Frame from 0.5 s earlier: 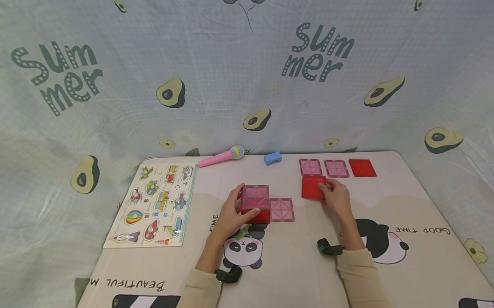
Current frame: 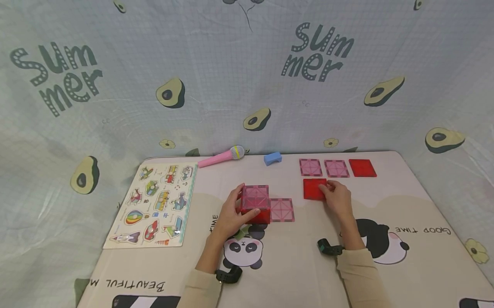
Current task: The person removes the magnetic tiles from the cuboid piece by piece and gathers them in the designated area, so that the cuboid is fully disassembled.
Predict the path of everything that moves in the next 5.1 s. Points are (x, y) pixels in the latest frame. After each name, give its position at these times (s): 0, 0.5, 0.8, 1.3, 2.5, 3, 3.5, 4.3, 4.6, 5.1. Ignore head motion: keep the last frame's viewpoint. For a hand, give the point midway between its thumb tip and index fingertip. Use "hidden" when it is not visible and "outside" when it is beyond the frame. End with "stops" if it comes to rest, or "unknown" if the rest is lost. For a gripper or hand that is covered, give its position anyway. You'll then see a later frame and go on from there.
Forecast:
right hand: (321, 184) (320, 186) (319, 188) (319, 187) (289, 190) (279, 198) (275, 206) stops

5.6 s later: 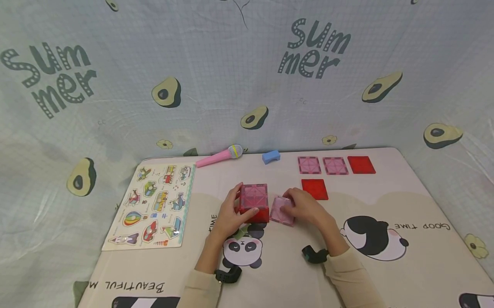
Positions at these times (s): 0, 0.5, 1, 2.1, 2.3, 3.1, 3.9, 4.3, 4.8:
pink square magnetic tile: (283, 210) (286, 213) (289, 211) (310, 188) (315, 187) (336, 184) (346, 185) stops
right hand: (279, 204) (284, 206) (288, 205) (316, 184) (322, 182) (341, 178) (351, 181) stops

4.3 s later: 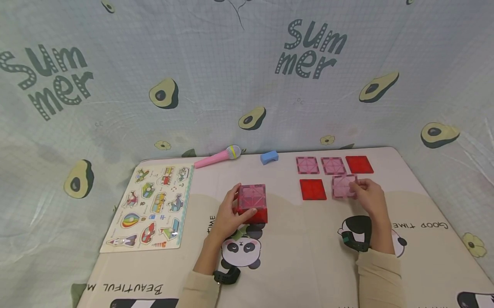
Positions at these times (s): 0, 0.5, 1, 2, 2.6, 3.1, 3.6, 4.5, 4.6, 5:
right hand: (349, 182) (348, 183) (345, 186) (346, 187) (344, 179) (336, 175) (328, 172) (304, 175) (301, 176) (288, 181)

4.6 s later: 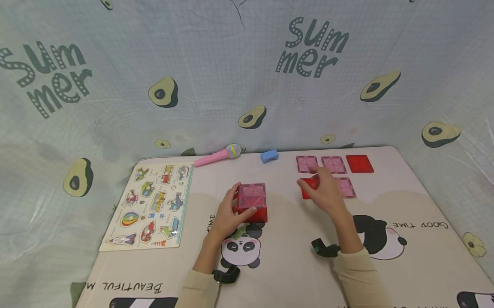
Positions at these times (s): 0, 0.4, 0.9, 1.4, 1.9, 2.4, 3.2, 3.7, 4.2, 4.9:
right hand: (301, 176) (288, 180) (274, 187) (266, 192) (262, 194) (259, 195) stops

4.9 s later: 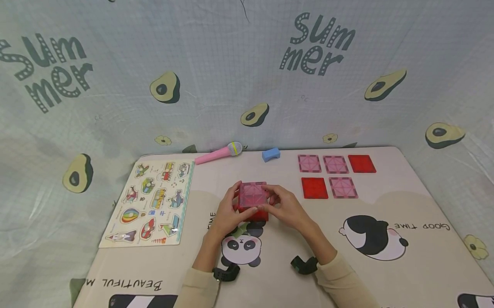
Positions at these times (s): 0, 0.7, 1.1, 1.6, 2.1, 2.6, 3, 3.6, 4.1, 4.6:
pink square magnetic tile: (253, 194) (254, 194) (254, 194) (253, 192) (254, 189) (259, 185) (272, 178) (286, 171) (308, 163) (333, 161)
right hand: (258, 197) (257, 197) (257, 196) (256, 196) (258, 193) (265, 188) (277, 183) (294, 175) (316, 169) (340, 166)

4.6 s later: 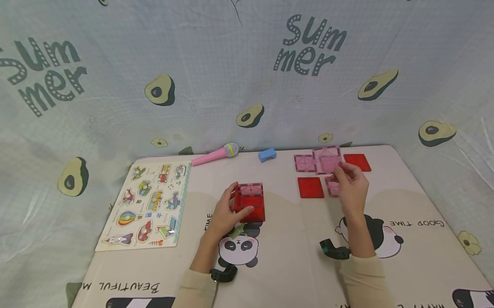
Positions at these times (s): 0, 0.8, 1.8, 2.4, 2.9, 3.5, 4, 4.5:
pink square magnetic tile: (328, 160) (361, 163) (372, 180) (369, 185) stops
right hand: (335, 165) (368, 168) (380, 181) (375, 188) (374, 189) (376, 189) (377, 175) (361, 164)

